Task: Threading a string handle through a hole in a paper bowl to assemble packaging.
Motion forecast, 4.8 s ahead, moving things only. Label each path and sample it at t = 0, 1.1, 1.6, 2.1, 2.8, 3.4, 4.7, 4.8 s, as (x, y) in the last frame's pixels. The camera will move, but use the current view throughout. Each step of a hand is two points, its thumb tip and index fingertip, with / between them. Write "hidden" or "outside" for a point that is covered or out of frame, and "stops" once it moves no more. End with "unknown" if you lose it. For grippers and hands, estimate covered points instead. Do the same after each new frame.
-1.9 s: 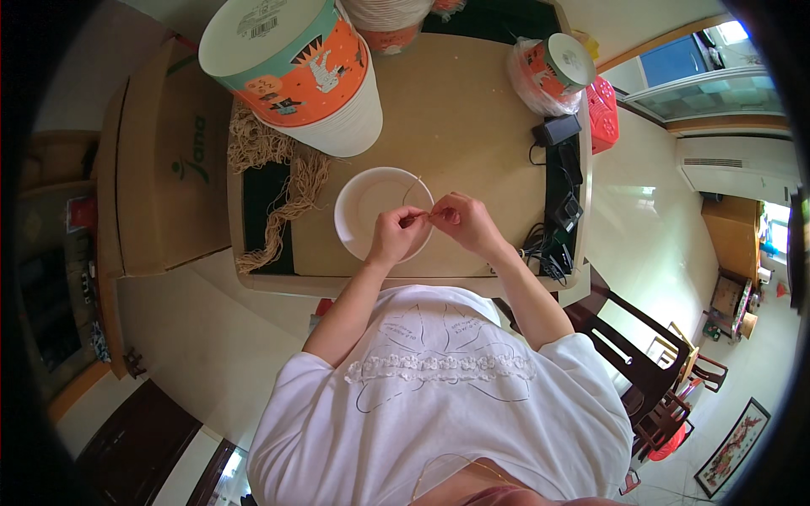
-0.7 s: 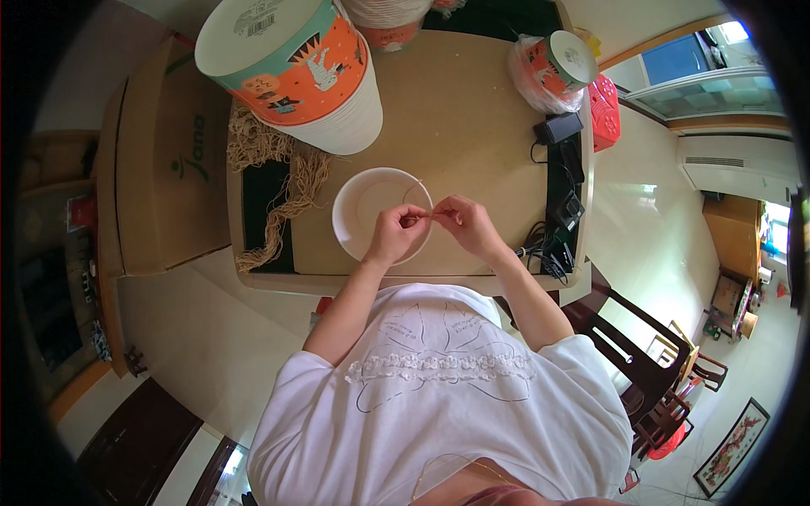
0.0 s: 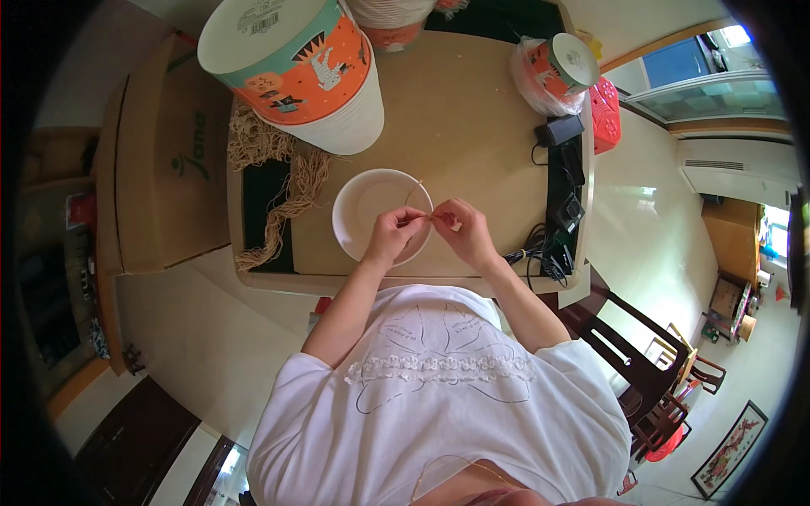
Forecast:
right hand: (436, 220)/(437, 216) (430, 229)/(431, 224) (430, 225)/(430, 220) (431, 219)/(433, 215) (429, 238)/(425, 227) (432, 222)/(434, 216) stops

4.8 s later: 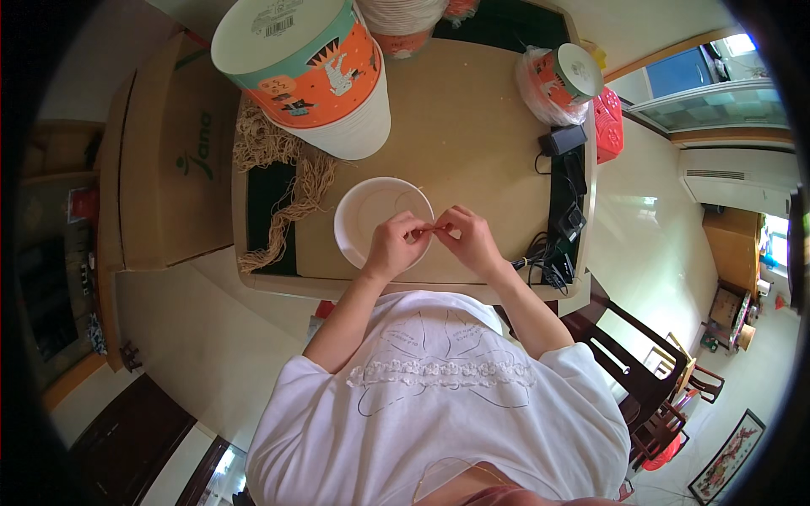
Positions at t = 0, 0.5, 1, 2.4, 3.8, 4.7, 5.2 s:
left hand: (429, 231)/(429, 227) (427, 229)/(425, 226) (424, 229)/(426, 225) (425, 228)/(427, 224) (426, 229)/(426, 226) (419, 220)/(419, 221) (416, 218)/(414, 218)

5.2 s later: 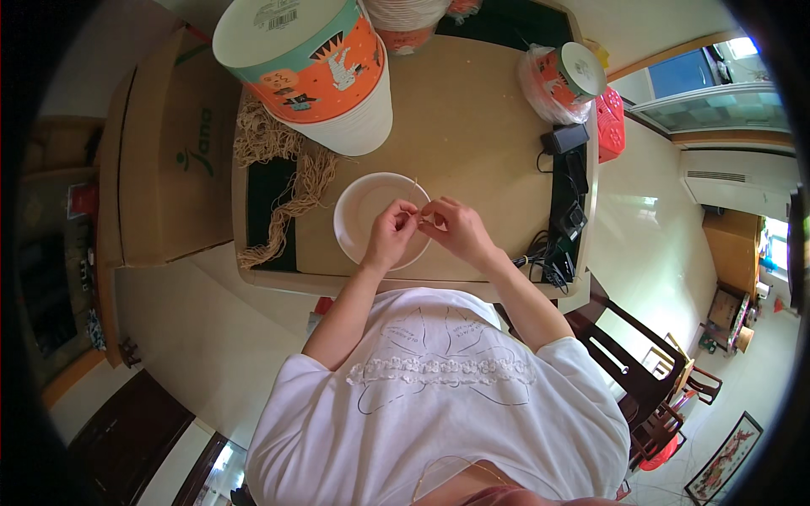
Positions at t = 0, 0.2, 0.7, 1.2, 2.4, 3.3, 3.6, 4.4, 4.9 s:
orange and teal paper bowl with white interior: (382, 221) (383, 222) (386, 224) (388, 230) (417, 247) (419, 229) (417, 233) (421, 223) (422, 227)
thin beige string handle: (410, 196) (412, 212) (406, 216) (406, 215) (422, 204) (436, 218) (431, 216) (440, 227) (439, 217)
left hand: (417, 215)/(416, 215) (411, 215)/(410, 215) (397, 209)/(390, 198) (395, 206)/(387, 196) (405, 198)/(400, 188) (426, 227)/(423, 227) (420, 222)/(418, 223) (431, 237)/(429, 238) (423, 227)/(421, 222)
right hand: (427, 225)/(428, 217) (429, 224)/(428, 219) (432, 227)/(432, 222) (432, 233)/(432, 221) (450, 219)/(452, 208) (458, 216)/(461, 209) (458, 216)/(461, 212) (467, 213)/(475, 211) (465, 217)/(473, 206)

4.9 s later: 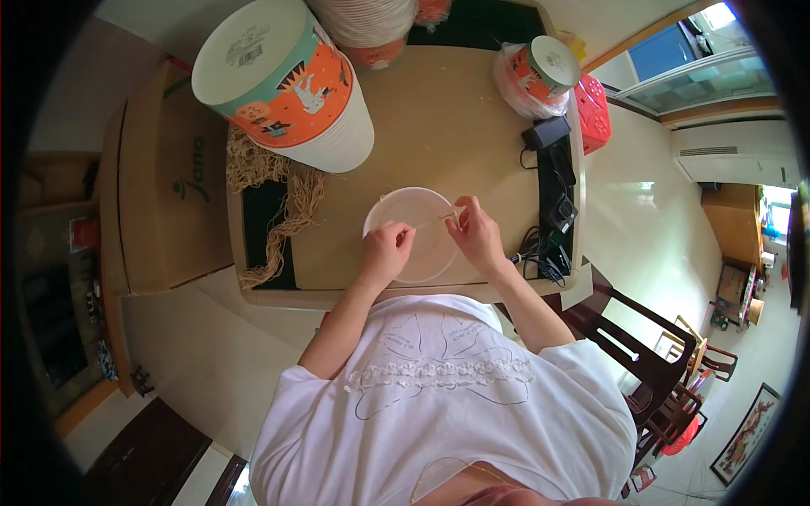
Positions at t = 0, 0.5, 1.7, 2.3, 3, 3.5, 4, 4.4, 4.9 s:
orange and teal paper bowl with white interior: (411, 235) (402, 232) (397, 216) (396, 228) (412, 250) (448, 201) (455, 164) stops
thin beige string handle: (427, 224) (401, 203) (404, 194) (389, 193) (383, 198) (424, 201) (428, 198) (447, 201) (468, 207)
left hand: (412, 235)/(409, 230) (441, 216)/(440, 211) (434, 219)/(431, 217) (417, 218)/(415, 216) (408, 215)/(406, 214) (374, 216)/(372, 215) (400, 285)/(399, 281) (454, 261)/(457, 258) (476, 243)/(478, 241)
right hand: (452, 221)/(459, 209) (453, 218)/(453, 208) (454, 213)/(454, 211) (442, 218)/(438, 208) (442, 219)/(441, 202) (493, 197)/(495, 182) (463, 123)/(454, 114) (454, 252)/(449, 238) (489, 263)/(487, 248)

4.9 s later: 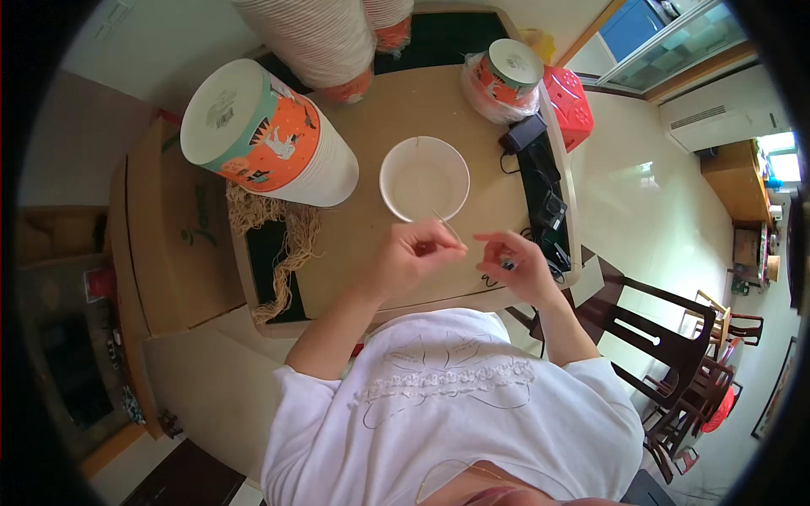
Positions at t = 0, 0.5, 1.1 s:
orange and teal paper bowl with white interior: (424, 180) (426, 183) (419, 227)
thin beige string handle: (440, 220) (451, 229) (454, 190)
left hand: (454, 253)/(455, 250) (420, 224)/(424, 216) (403, 232)/(407, 225)
right hand: (474, 271)/(470, 257) (471, 268)/(467, 263) (529, 207)/(521, 205)

